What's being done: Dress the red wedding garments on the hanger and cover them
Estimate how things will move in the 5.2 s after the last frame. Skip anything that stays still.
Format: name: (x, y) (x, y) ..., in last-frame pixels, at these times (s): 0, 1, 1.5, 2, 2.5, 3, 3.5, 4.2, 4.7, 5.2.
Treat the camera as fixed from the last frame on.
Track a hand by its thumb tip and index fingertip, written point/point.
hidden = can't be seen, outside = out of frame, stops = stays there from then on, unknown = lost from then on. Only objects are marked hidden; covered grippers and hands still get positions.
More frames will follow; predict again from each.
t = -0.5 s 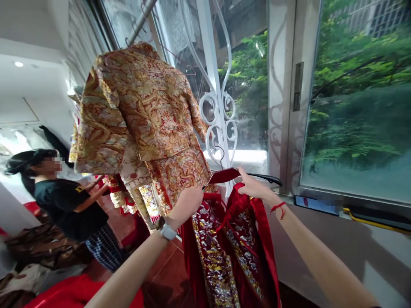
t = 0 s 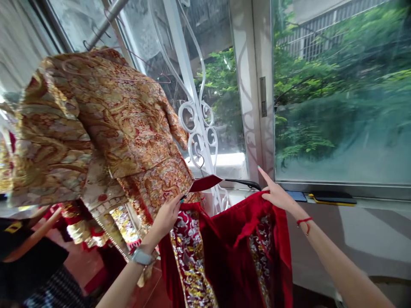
red embroidered skirt: (228, 252) (236, 251) (216, 255) (209, 243) (228, 234) (217, 239) (212, 239) (212, 252) (215, 252) (212, 244)
left hand: (181, 202)/(187, 195) (182, 203)/(187, 194) (183, 203)/(186, 196) (181, 203)/(182, 195) (183, 201)/(186, 193) (182, 216)/(174, 205) (169, 222)/(172, 219) (158, 204)/(168, 204) unknown
right hand: (266, 197)/(258, 170) (257, 173)/(239, 152) (236, 189)/(230, 171) unknown

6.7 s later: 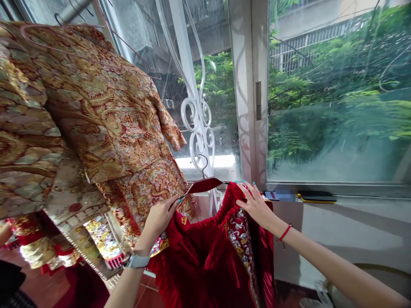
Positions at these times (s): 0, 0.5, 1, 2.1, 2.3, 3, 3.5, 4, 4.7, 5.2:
red embroidered skirt: (215, 255) (211, 256) (214, 258) (208, 258) (209, 261) (216, 250) (211, 256) (210, 250) (213, 260) (215, 258)
left hand: (177, 202)/(180, 198) (180, 204)/(184, 200) (181, 204)/(186, 202) (173, 223)/(176, 220) (169, 217)/(172, 211) (182, 202)/(184, 193) (183, 237)/(174, 228) (217, 281)/(217, 266) (210, 251)/(201, 241) (185, 294)/outside
right hand: (243, 205)/(238, 205) (250, 173)/(248, 175) (253, 169)/(252, 169) (235, 189)/(231, 185) (236, 189)/(231, 186) (231, 196)/(224, 186) (222, 254)/(214, 239) (222, 265)/(219, 261) outside (235, 289)/(229, 290)

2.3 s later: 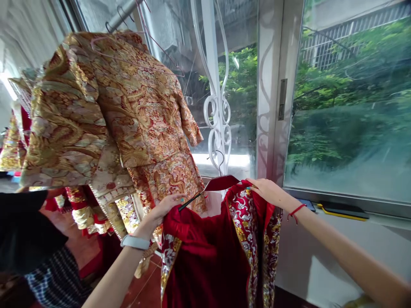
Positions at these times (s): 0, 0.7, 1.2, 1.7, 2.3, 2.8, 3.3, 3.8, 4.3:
red embroidered skirt: (218, 248) (225, 240) (220, 244) (218, 240) (222, 249) (224, 247) (226, 245) (224, 248) (220, 251)
left hand: (185, 203)/(187, 198) (198, 191)/(199, 184) (196, 223)/(188, 214) (224, 268)/(225, 256) (219, 240)/(211, 231) (196, 271)/(198, 287) (204, 306)/(201, 290) (237, 302)/(243, 296) (237, 281)/(241, 282)
right hand: (249, 186)/(244, 183) (244, 192)/(238, 182) (231, 245)/(224, 231) (229, 256)/(226, 252) (239, 299)/(229, 303) (240, 280)/(234, 280) (243, 278)/(239, 281) (246, 289)/(244, 299) (238, 274)/(237, 285)

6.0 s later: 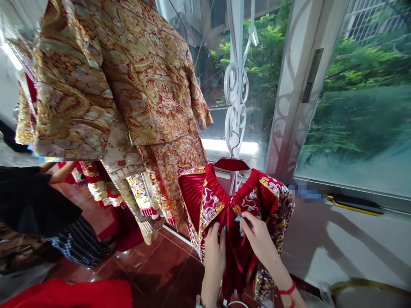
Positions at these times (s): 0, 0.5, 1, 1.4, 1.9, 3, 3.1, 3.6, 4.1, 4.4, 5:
red embroidered skirt: (232, 233) (236, 232) (228, 241) (223, 245) (211, 242) (229, 222) (228, 221) (229, 224) (232, 222) (230, 228) (234, 230)
left hand: (223, 229)/(224, 223) (230, 226)/(232, 226) (228, 275)/(234, 278) (208, 225)/(208, 220) (168, 211)/(174, 204) (170, 197)/(166, 199) (172, 202)/(169, 203) unknown
right hand: (238, 217)/(236, 223) (239, 222)/(233, 222) (216, 205)/(219, 214) (223, 206)/(227, 215) (229, 207)/(230, 217) (274, 178)/(263, 168) (272, 182)/(263, 169) (247, 164)/(248, 160) (257, 166)/(253, 164) (267, 163)/(263, 166) (274, 169)/(264, 168)

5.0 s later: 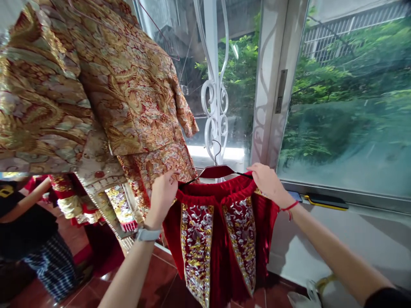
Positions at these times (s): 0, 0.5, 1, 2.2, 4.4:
red embroidered skirt: (218, 238) (216, 233) (215, 234) (211, 230) (213, 238)
left hand: (175, 186)/(181, 178) (213, 218)/(212, 215) (215, 227)/(217, 233) (214, 241)/(214, 235) (172, 176)/(176, 174)
right hand: (253, 175)/(246, 174) (241, 207)/(237, 200) (228, 218)/(226, 214) (246, 204)/(247, 207) unknown

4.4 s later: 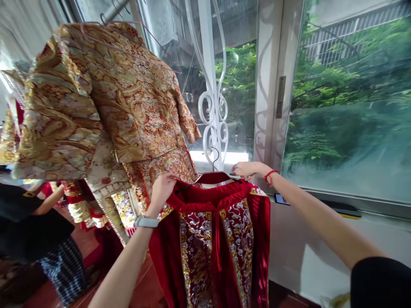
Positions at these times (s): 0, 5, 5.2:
red embroidered skirt: (213, 244) (216, 253) (218, 254)
left hand: (173, 181)/(177, 179) (212, 243)/(218, 240) (211, 249)/(216, 243)

